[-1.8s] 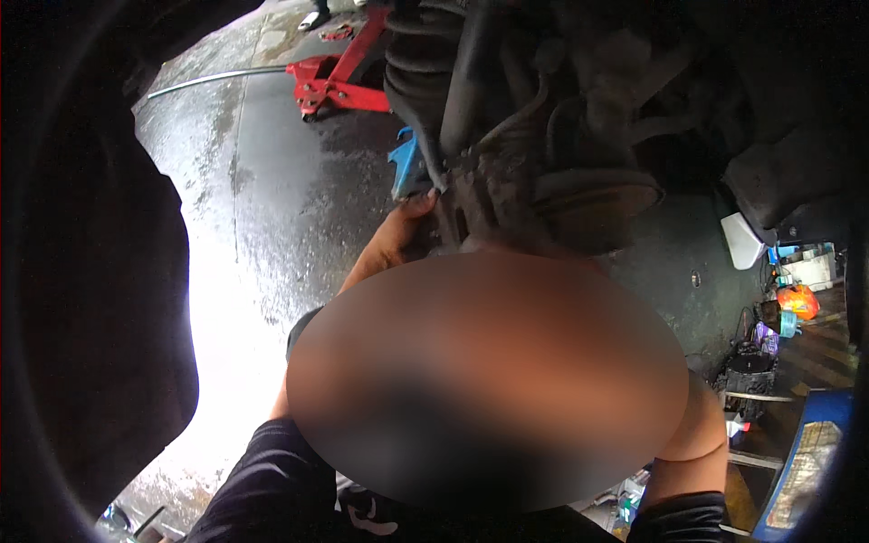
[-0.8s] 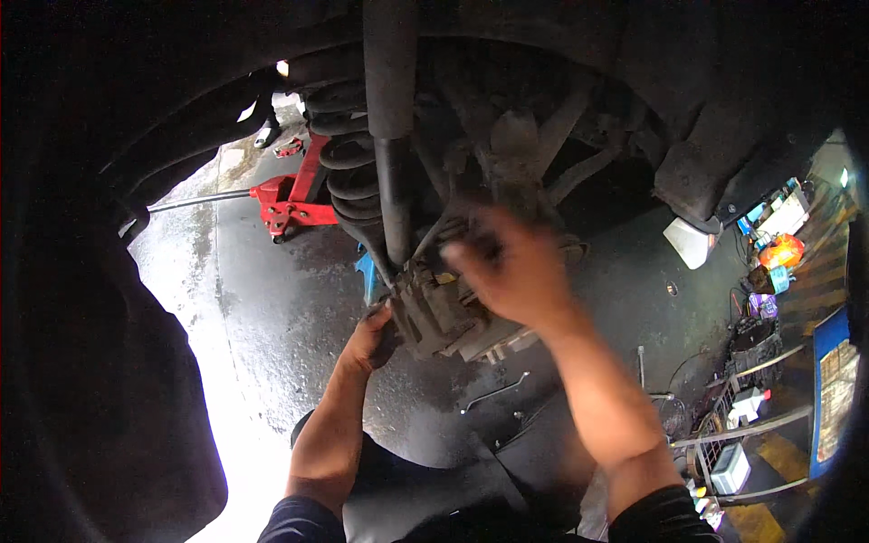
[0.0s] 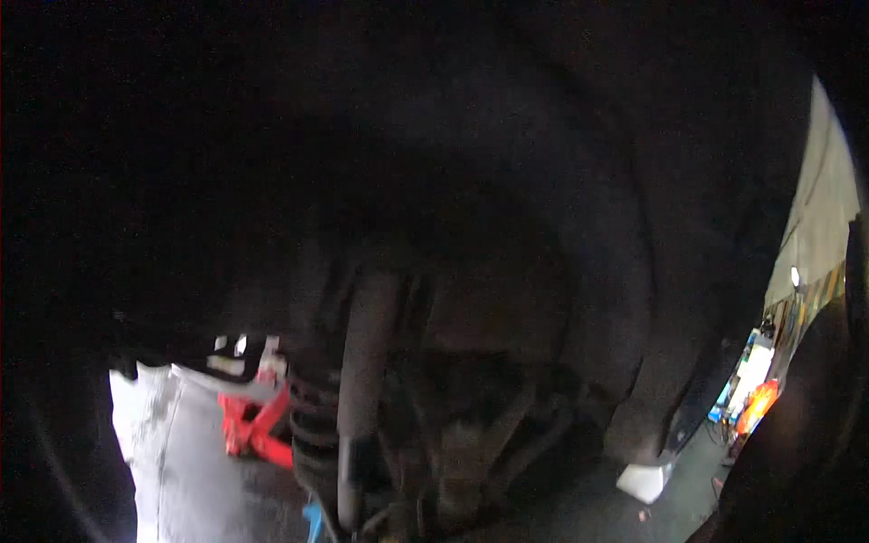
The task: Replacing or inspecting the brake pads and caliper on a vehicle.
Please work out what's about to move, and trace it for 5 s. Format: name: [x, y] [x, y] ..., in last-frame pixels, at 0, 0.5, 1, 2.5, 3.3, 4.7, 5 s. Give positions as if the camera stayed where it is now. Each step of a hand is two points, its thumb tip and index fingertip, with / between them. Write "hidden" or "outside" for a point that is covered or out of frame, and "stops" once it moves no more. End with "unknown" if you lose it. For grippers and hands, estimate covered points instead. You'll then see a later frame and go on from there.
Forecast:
left hand: outside [322, 535]/[349, 534] [349, 536]/[370, 542] outside [350, 541]/outside [343, 535]/[361, 539] [330, 520]/[347, 527]
right hand: [713, 522]/[743, 495] [633, 495]/[666, 429] [433, 500]/[438, 469] [442, 496]/[440, 473] [440, 497]/[439, 474] [429, 497]/[432, 475] [426, 498]/[431, 475]

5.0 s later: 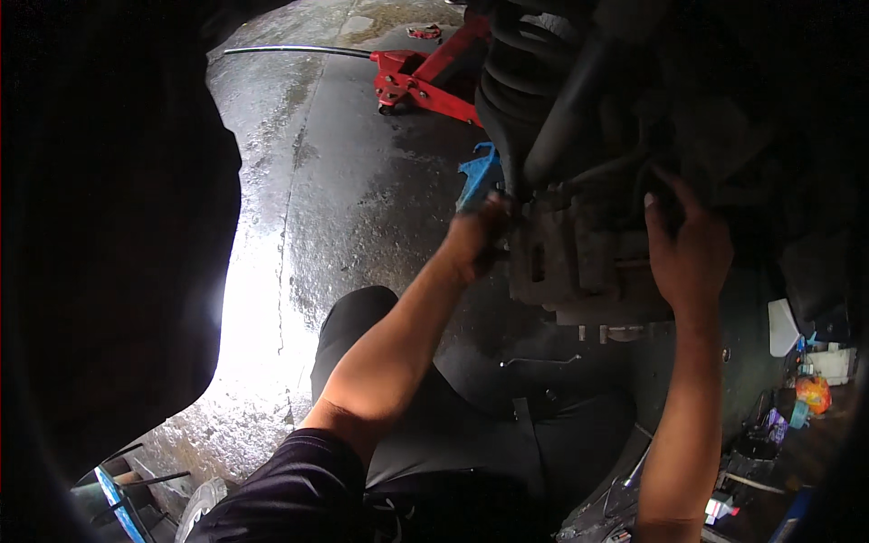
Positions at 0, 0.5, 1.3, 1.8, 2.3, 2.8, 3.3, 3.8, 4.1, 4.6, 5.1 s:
grimy metal brake caliper: [566, 254] [566, 254] [566, 254] [566, 254] [556, 256] [552, 256] [538, 233] [547, 205] [547, 203] [639, 92] [765, 147]
small caliper bolt: [500, 250] [507, 341] [510, 400] stops
left hand: [498, 192]/[514, 205] [499, 338]/[482, 338] [481, 198]/[504, 218] [494, 205]/[527, 235] [499, 214]/[529, 250] [489, 210]/[531, 237] [472, 155]/[493, 161] [545, 133]/[559, 124] [538, 127]/[554, 119] [607, 25]/[598, 14] [812, 182]/[776, 139]
right hand: [651, 195]/[662, 168] [646, 194]/[655, 169] [647, 191]/[658, 172] [606, 268]/[621, 190] [595, 301]/[602, 188] [591, 305]/[599, 188] [581, 300]/[595, 190] [558, 251]/[563, 145] [555, 239]/[557, 141] [617, 132]/[632, 60] [772, 213]/[766, 192]

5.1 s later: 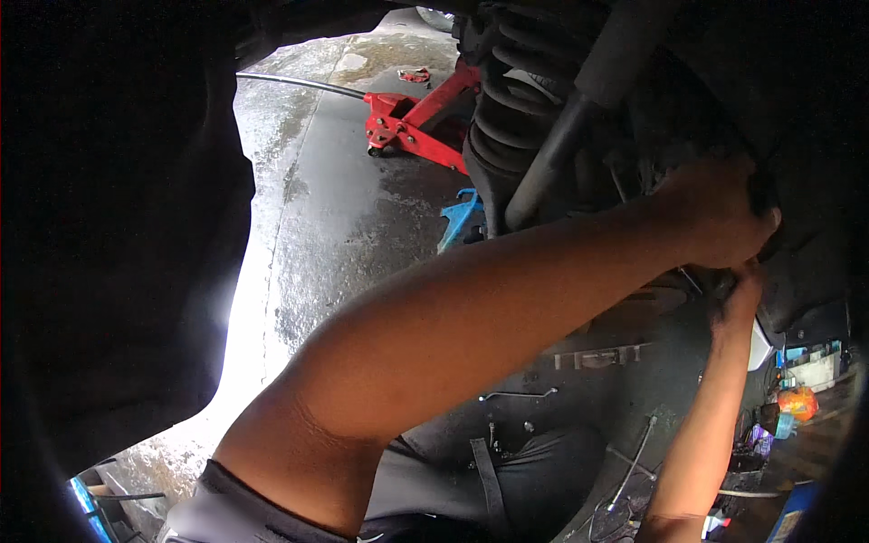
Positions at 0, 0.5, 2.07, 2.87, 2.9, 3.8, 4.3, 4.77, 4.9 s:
grimy metal brake caliper: [726, 183] [723, 195] [663, 202] [680, 212] stops
worn brake pad: hidden hidden [545, 261] [513, 250] [514, 251] [481, 241] [468, 234] stops
left hand: [766, 209]/[734, 176] [749, 235]/[723, 196] [530, 236]/[527, 250] [500, 211]/[516, 232] [497, 210]/[516, 231] [452, 208]/[493, 224] [443, 209]/[480, 225] stops
right hand: [733, 241]/[728, 223] [722, 253]/[720, 234] [596, 258]/[600, 223] [564, 329]/[557, 310] [564, 329]/[558, 311] [553, 336]/[556, 324] [545, 324]/[546, 308] [540, 327]/[542, 307] [540, 319]/[543, 303]

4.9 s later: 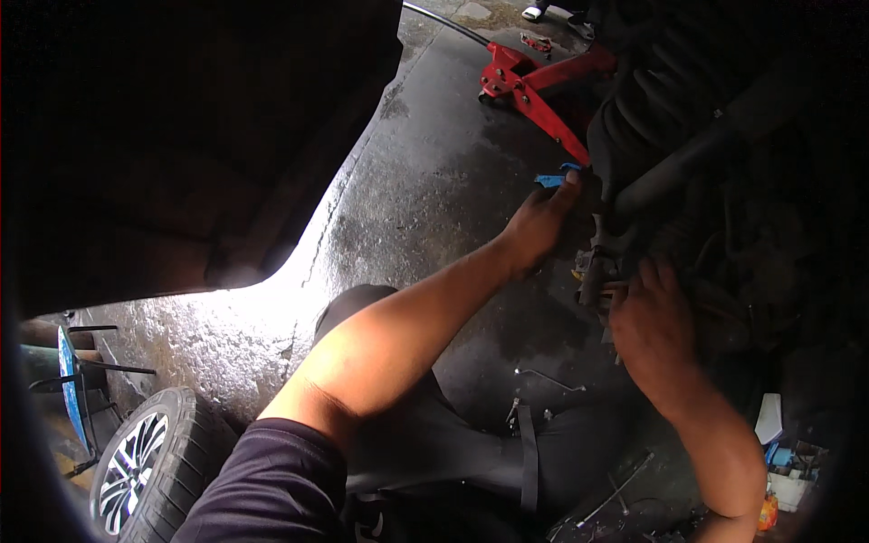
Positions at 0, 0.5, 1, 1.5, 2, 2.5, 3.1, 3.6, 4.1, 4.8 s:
worn brake pad: [580, 201] [602, 292] [601, 291] [603, 293] [603, 292] [596, 288] [610, 413] [728, 325] stops
left hand: [570, 165]/[590, 197] [606, 311]/[609, 276] [604, 307]/[605, 276] [605, 313]/[610, 278] [603, 303]/[606, 276] [599, 304]/[598, 283] [604, 413]/[613, 371] [622, 315]/[622, 279] [612, 321]/[613, 288] [615, 311]/[605, 285]
right hand: [623, 305]/[628, 291] [625, 309]/[629, 296] [623, 302]/[631, 295] [624, 305]/[631, 294] [625, 305]/[632, 298] [634, 334]/[638, 319] [589, 415]/[590, 408] [711, 312]/[718, 303] [708, 320]/[716, 310] [706, 317]/[720, 309]

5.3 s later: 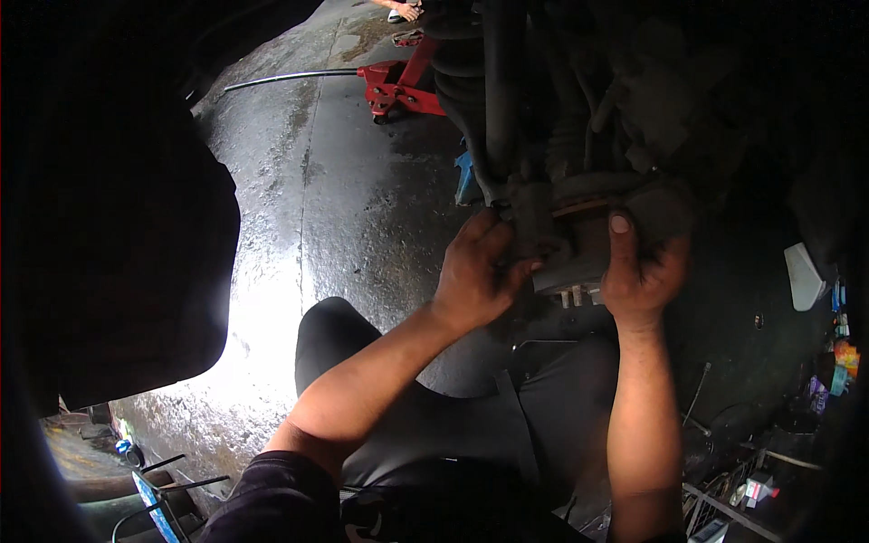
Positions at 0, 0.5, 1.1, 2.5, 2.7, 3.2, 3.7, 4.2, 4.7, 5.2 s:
left hand: [528, 260]/[523, 231] [523, 272]/[511, 242] [535, 263]/[512, 204] [517, 262]/[516, 239] [511, 262]/[511, 240] [506, 268]/[494, 250] [513, 259]/[494, 241] [527, 259]/[528, 235] [527, 264]/[510, 239] [513, 268]/[501, 244]

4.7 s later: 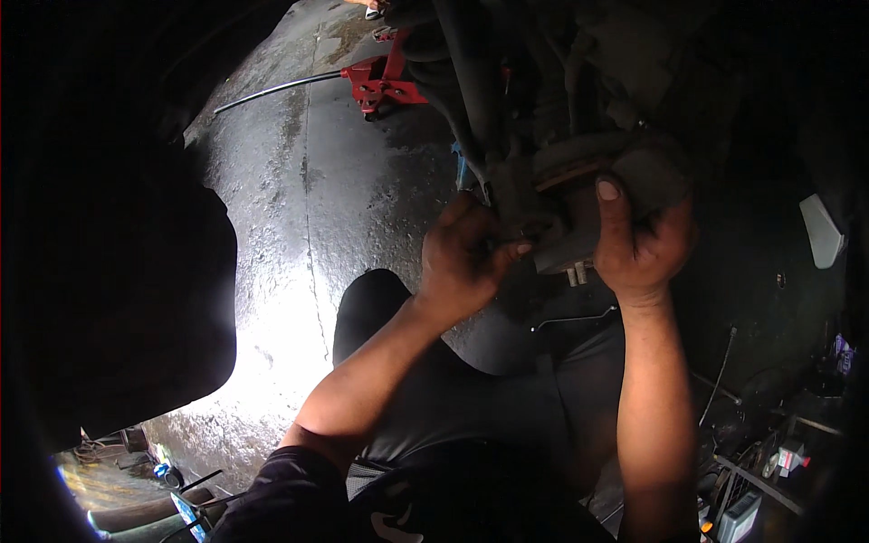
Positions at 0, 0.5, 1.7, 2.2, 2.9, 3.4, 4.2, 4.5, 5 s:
left hand: [523, 248]/[502, 224] [510, 254]/[494, 230] [511, 252]/[500, 237] [513, 249]/[496, 232] [524, 247]/[507, 204] [521, 252]/[491, 229] [523, 242]/[497, 220] [509, 243]/[496, 219] [503, 255]/[498, 225]
right hand: [603, 177]/[628, 152] [598, 179]/[621, 146] [600, 183]/[626, 152] [614, 175]/[633, 155] [612, 176]/[632, 155] [613, 173]/[633, 153] [608, 171]/[633, 143] [613, 174]/[638, 145] [612, 177]/[644, 142]

